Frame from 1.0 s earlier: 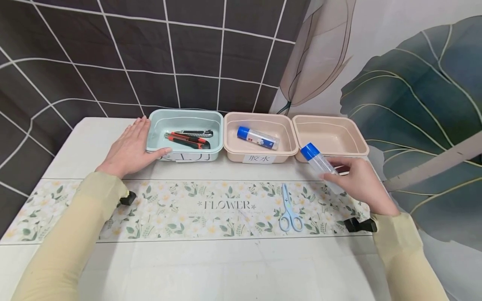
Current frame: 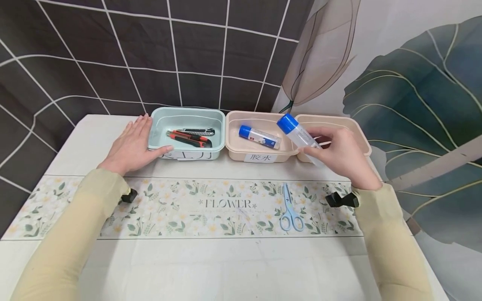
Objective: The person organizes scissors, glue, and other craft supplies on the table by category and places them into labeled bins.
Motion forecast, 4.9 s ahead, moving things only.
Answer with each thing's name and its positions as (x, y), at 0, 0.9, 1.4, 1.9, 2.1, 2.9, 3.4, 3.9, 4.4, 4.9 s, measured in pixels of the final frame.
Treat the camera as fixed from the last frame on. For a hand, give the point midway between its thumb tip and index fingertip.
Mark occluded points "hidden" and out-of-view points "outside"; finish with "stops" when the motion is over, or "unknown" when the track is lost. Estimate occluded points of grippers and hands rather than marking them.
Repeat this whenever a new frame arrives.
clear glue bottle with blue cap: (300, 139) (274, 122) (261, 124) (254, 135) (251, 145) stops
right hand: (305, 142) (278, 123) (264, 125) (259, 135) (261, 130) (277, 134) (287, 148) (296, 170) (297, 196) (291, 213)

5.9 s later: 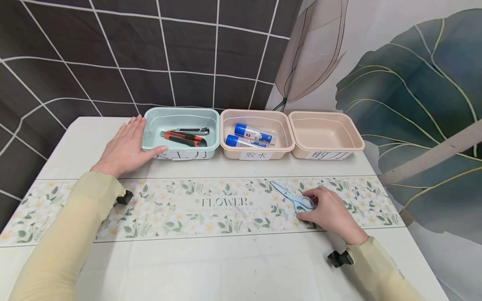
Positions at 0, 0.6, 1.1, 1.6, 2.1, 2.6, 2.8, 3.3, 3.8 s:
light blue scissors: (294, 198) (295, 195) (297, 187) (311, 163) (329, 132) (335, 115) (336, 109) (334, 111) (325, 137)
right hand: (304, 205) (305, 203) (309, 195) (324, 173) (342, 142) (348, 125) (348, 120) (344, 120) (337, 134)

